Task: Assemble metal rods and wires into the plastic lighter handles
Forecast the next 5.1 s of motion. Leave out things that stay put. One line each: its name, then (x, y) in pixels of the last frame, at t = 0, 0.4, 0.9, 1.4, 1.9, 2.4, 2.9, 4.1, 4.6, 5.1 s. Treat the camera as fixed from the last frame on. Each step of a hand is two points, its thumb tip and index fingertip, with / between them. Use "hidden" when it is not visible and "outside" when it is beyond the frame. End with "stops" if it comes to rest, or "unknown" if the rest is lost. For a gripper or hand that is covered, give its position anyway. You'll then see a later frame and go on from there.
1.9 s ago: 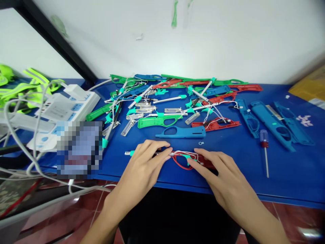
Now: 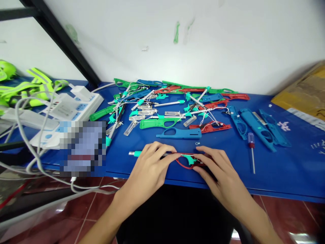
clear plastic gas tank: (190, 121) (190, 121) (190, 121) (190, 121) (188, 118) (180, 134) (168, 158) (179, 149) (187, 156) (195, 164)
left hand: (167, 158)/(184, 155) (174, 161)/(182, 157) (183, 167)/(184, 155) (181, 167)/(182, 148) (180, 165)/(180, 143) (173, 161)/(182, 145) (175, 158)/(175, 154) (178, 152)/(183, 149) (187, 160)/(196, 151) (195, 169)/(204, 164)
right hand: (197, 167)/(193, 156) (194, 168)/(191, 156) (195, 166)/(188, 156) (207, 142)/(197, 132) (190, 122)/(183, 120) (188, 170)/(175, 161) (282, 134)/(289, 125) (224, 152)/(220, 151) (203, 163)/(195, 158) (204, 164)/(202, 161)

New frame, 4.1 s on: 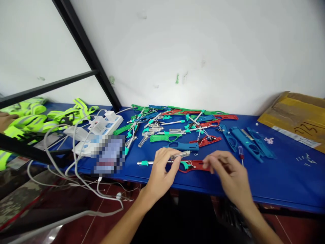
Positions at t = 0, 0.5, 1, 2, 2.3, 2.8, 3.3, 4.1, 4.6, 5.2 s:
clear plastic gas tank: (180, 155) (186, 162) (191, 168) (191, 170) (191, 168) (197, 165) (206, 158) (200, 160) (203, 163) (210, 177)
left hand: (179, 158)/(183, 156) (186, 166)/(193, 158) (192, 172)/(198, 167) (188, 171)/(197, 164) (190, 171)/(197, 164) (195, 179)/(197, 162) (193, 172)/(192, 160) (193, 174)/(191, 161) (178, 165)/(179, 160) (189, 179)/(184, 166)
right hand: (211, 156)/(210, 157) (197, 165)/(192, 162) (198, 166)/(197, 164) (198, 171)/(199, 172) (199, 168)/(197, 164) (194, 169)/(193, 166) (205, 163)/(202, 157) (203, 168)/(196, 160) (207, 166)/(198, 160) (198, 168)/(195, 172)

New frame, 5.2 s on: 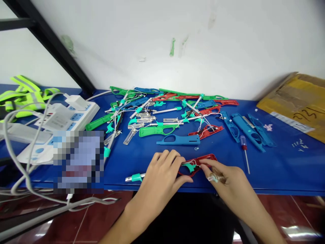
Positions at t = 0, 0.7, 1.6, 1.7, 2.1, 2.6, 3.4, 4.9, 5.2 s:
clear plastic gas tank: (218, 178) (217, 178) (209, 172) (207, 169) (206, 166) (204, 171) (205, 173) (205, 167) (206, 166)
left hand: (191, 178)/(185, 165) (191, 178)/(185, 165) (192, 178)/(186, 164) (192, 178)/(185, 164) (192, 179)/(184, 164) (192, 180)/(185, 165) (192, 180)/(184, 167) (186, 164)/(191, 165) (189, 164)/(192, 165)
right hand: (201, 167)/(196, 169) (196, 168)/(192, 163) (201, 163)/(194, 162) (202, 163)/(197, 166) (201, 160)/(200, 163) (202, 158)/(198, 162) (200, 158)/(197, 161) (205, 170)/(198, 163) (205, 169)/(201, 164)

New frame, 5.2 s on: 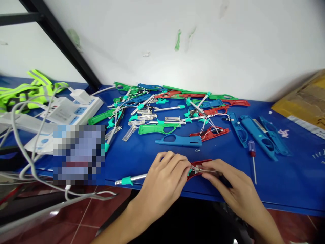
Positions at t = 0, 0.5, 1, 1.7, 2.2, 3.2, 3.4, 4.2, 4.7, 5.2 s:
clear plastic gas tank: (206, 171) (203, 169) (203, 170) (203, 170) (199, 169) (204, 166) (205, 166) (203, 168) (205, 167) (206, 167)
left hand: (188, 167)/(191, 168) (189, 168)/(191, 168) (189, 168)/(191, 169) (189, 168)/(191, 168) (189, 169)/(192, 169) (191, 169)/(192, 169) (192, 170)/(193, 168) (198, 187)/(192, 169) (194, 184)/(191, 171) (193, 181)/(195, 169)
right hand: (205, 174)/(200, 168) (204, 173)/(200, 167) (205, 174)/(200, 168) (206, 173)/(202, 169) (204, 172)/(201, 168) (207, 169)/(202, 163) (206, 170)/(201, 163) (208, 167)/(202, 163) (209, 168)/(204, 163) (211, 167)/(205, 162)

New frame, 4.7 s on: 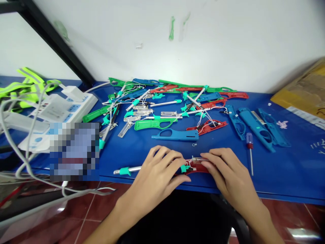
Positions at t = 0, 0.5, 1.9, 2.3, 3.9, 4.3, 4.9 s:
red lighter handle with metal rod and wires: (179, 167) (180, 166) (180, 165) (180, 165) (174, 162) (173, 161) (174, 159)
left hand: (190, 177)/(188, 165) (190, 175)/(191, 163) (192, 176)/(189, 161) (191, 174)/(190, 160) (187, 177)/(188, 161) (151, 165)/(154, 157) (160, 159)/(163, 160)

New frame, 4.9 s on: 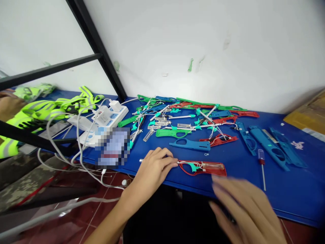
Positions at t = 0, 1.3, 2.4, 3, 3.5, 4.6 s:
red lighter handle with metal rod and wires: (188, 166) (193, 165) stops
red plastic handle half shell: (222, 140) (221, 140) (259, 120) (250, 130) (246, 150) (167, 134)
left hand: (177, 162)/(179, 164) (180, 163)/(187, 158) (124, 151)/(117, 141) (219, 168)/(221, 149) (224, 160)/(239, 138) (162, 136)/(164, 130)

